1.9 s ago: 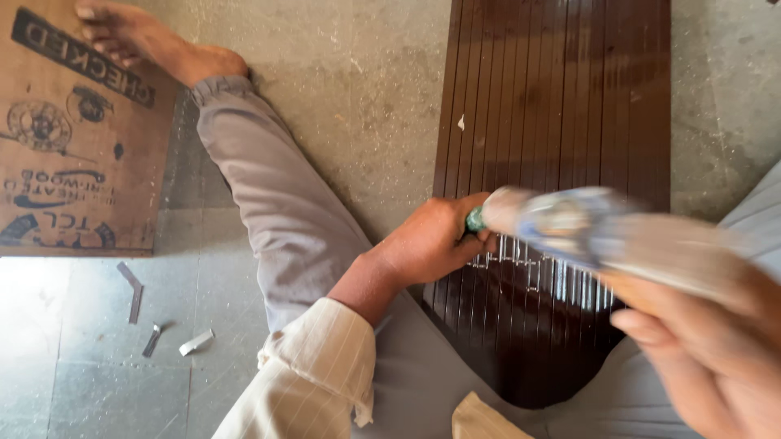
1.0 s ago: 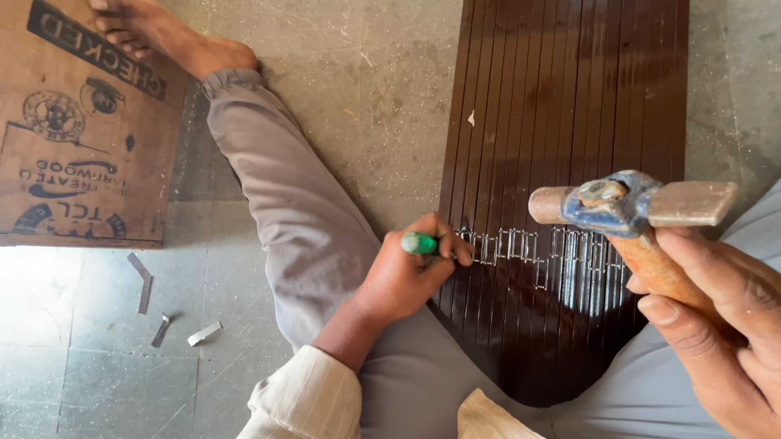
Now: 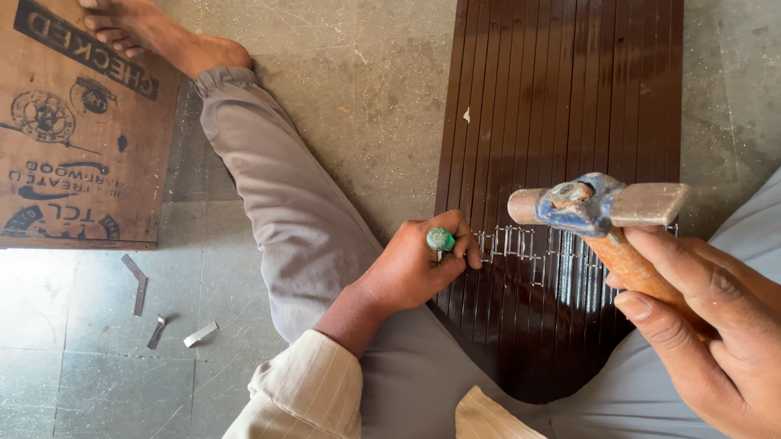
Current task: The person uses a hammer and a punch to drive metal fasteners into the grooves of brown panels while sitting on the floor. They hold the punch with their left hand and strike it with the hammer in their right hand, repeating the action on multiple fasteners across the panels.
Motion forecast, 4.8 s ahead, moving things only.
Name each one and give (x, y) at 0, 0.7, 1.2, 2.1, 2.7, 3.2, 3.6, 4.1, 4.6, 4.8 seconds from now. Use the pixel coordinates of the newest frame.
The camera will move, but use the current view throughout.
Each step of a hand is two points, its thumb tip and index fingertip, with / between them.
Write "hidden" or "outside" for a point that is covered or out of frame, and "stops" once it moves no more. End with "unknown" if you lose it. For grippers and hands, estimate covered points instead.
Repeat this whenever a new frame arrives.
hammer with blue head and wooden handle: (593, 217) (509, 251) (647, 201) (633, 193) (516, 208) (695, 237) (538, 216) (589, 222) (629, 208) (603, 212)
green-handled punch: (441, 240) (466, 241) (436, 197) (461, 217) (480, 219) (496, 220) (491, 234) (486, 233) (484, 240) (418, 221)
left hand: (460, 260)/(453, 252) (480, 264)/(492, 242) (472, 227)/(458, 216) (493, 218)/(472, 236) (511, 233)/(521, 221) (512, 236)/(517, 236) (526, 240)/(528, 236) (513, 243)/(522, 239) (511, 242)/(489, 257) (461, 215)/(453, 234)
right hand: (631, 301)/(637, 224) (578, 323)/(556, 262) (678, 305)/(703, 218) (653, 297)/(682, 206) (602, 289)/(573, 222) (615, 299)/(603, 238) (598, 295)/(577, 224) (648, 317)/(644, 240) (663, 306)/(685, 230) (642, 297)/(656, 221)

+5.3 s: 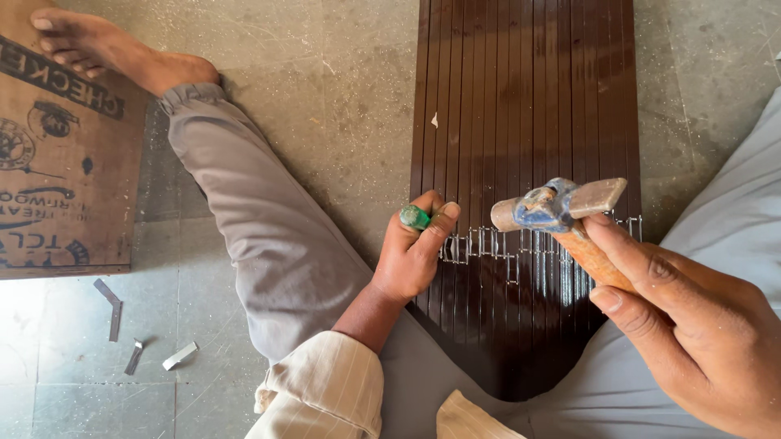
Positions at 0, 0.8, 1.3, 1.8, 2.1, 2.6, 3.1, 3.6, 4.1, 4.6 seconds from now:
hammer with blue head and wooden handle: (554, 215) (447, 237) (507, 213) (491, 251) (450, 263) (561, 183) (531, 199) (583, 238) (538, 234) (554, 245)
green-handled punch: (416, 218) (428, 233) (435, 243) (432, 247) (438, 238) (449, 223) (452, 233) (474, 229) (474, 236) (459, 239)
left hand: (453, 209)/(441, 234) (487, 229)/(466, 242) (471, 242)/(455, 260) (463, 252)/(473, 250) (479, 273)/(481, 247) (483, 221)/(458, 243) (486, 235)/(478, 246) (495, 237)/(507, 232) (503, 241)/(510, 234) (495, 249)/(499, 240)
right hand: (601, 292)/(597, 216) (548, 300)/(494, 246) (573, 290)/(549, 213) (558, 319)/(545, 269) (541, 324)/(493, 267) (618, 272)/(609, 197) (593, 279)/(574, 200) (609, 301)/(605, 242) (601, 308)/(574, 252) (614, 332)/(599, 256)

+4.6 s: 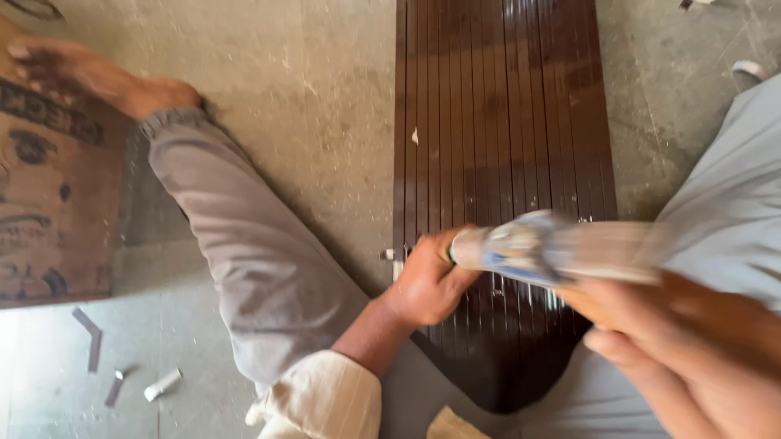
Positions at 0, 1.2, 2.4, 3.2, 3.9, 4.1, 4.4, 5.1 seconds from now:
hammer with blue head and wooden handle: (543, 256) (513, 260) (508, 239) (663, 195) (514, 223) (404, 249) (393, 258) (397, 234)
green-handled punch: (451, 252) hidden (451, 256) (493, 237) (370, 228) (357, 238) hidden hidden
left hand: (487, 261)/(490, 252) (487, 260)/(488, 260) (481, 259)/(481, 265) (513, 246)/(499, 250) (406, 212)/(404, 238) (419, 238)/(419, 231) (438, 233)/(436, 243) (452, 250)/(455, 234)
right hand: (605, 339)/(586, 266) (578, 336)/(551, 269) (574, 309)/(550, 242) (583, 288)/(568, 219) (563, 298)/(547, 227) (508, 326)/(463, 255) (502, 326)/(433, 261) (511, 298)/(459, 241)

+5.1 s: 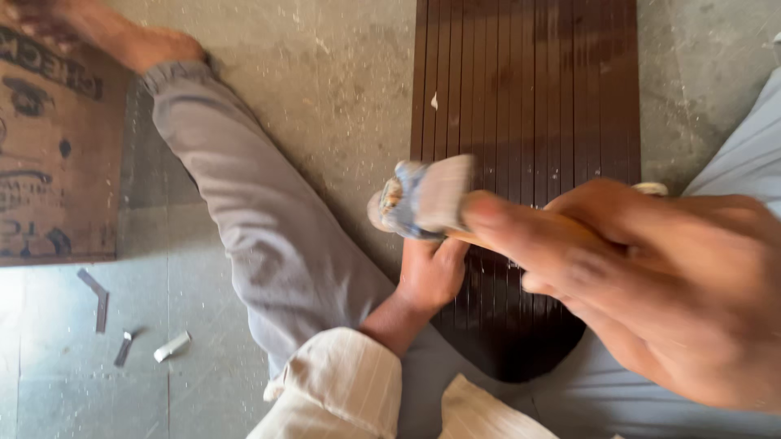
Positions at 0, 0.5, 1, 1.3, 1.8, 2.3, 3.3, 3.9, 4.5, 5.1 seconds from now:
hammer with blue head and wooden handle: (423, 205) (452, 230) (636, 128) (613, 156) (560, 208) (569, 202) (616, 230) (575, 214) (622, 176) (588, 185)
green-handled punch: hidden hidden (451, 194) (454, 202) (480, 215) (478, 216) hidden hidden (430, 242) (432, 201)
left hand: (466, 227)/(470, 210) (491, 237)/(484, 238) (494, 177)/(464, 214) (494, 186)/(469, 221) (515, 210)/(525, 203) (510, 212)/(525, 204) (505, 214)/(516, 215) (517, 218)/(527, 206) (479, 208)/(454, 236) (471, 182)/(454, 213)
right hand: (542, 278)/(496, 213) (558, 285)/(489, 233) (679, 237)/(696, 146) (656, 248)/(661, 163) (612, 281)/(588, 224) (634, 287)/(629, 226) (630, 301)/(622, 251) (644, 300)/(637, 241) (660, 266)/(688, 186) (628, 267)/(635, 190)

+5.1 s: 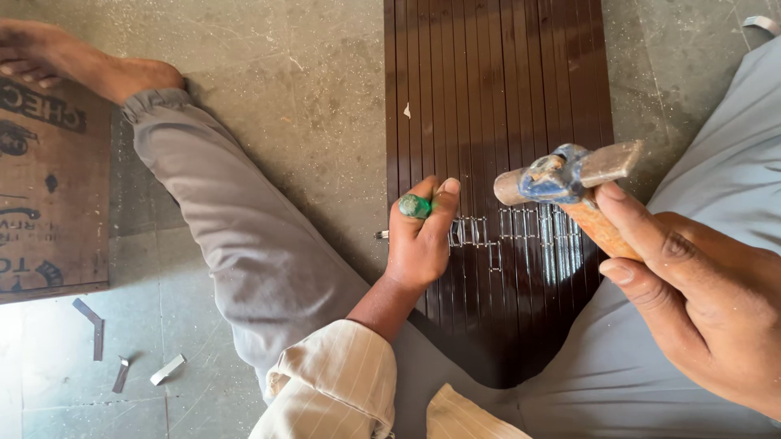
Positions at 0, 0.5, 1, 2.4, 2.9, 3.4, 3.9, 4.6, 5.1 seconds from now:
hammer with blue head and wooden handle: (565, 183) (500, 181) (441, 200) (469, 243) (414, 262) (593, 136) (542, 157) (527, 205) (450, 208)
green-handled punch: (416, 207) (435, 201) hidden hidden (465, 238) (449, 205) (458, 210) hidden hidden
left hand: (453, 186)/(439, 217) (467, 195)/(474, 196) (482, 203)/(478, 206) (481, 238)/(476, 235) (487, 228)/(483, 235) (489, 186)/(464, 219) (493, 193)/(483, 219) (490, 212)/(493, 193) (486, 209)/(480, 214)
right hand: (613, 263)/(611, 187) (577, 263)/(560, 193) (547, 255)/(471, 204) (568, 286)/(541, 266) (564, 305)/(478, 263) (648, 235)/(654, 147) (610, 257)/(596, 166) (585, 262)/(523, 201) (600, 278)/(510, 217)

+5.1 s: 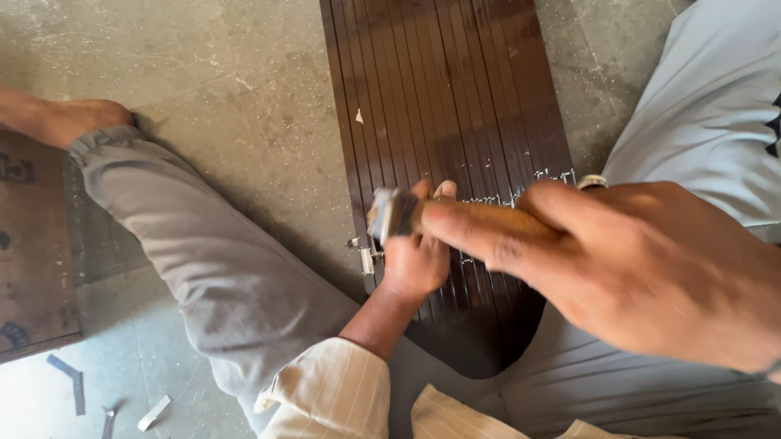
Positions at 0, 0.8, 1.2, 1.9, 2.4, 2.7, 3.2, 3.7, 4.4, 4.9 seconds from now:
hammer with blue head and wooden handle: (398, 215) (522, 210) (443, 203) (484, 187) (481, 184) (470, 186) (554, 171) (574, 121) (487, 161) (418, 226)
green-handled punch: hidden hidden hidden (416, 224) (401, 220) (411, 218) (488, 192) (479, 172) (381, 209) (389, 215)
left hand: (445, 207)/(441, 213) (451, 212)/(470, 200) (459, 213)/(467, 191) (442, 215)/(454, 209) (434, 207)/(433, 227) (442, 211)/(453, 207) (503, 203)/(502, 197) (501, 177)/(487, 196) (414, 191)/(418, 215) (422, 196)/(426, 218)
right hand: (550, 259)/(453, 215) (540, 268)/(483, 223) (544, 262)/(492, 221) (570, 274)/(549, 201) (558, 261)/(529, 182) (556, 265)/(520, 185) (627, 260)/(608, 197) (613, 200)/(619, 127) (561, 237)/(534, 164) (537, 268)/(459, 224)

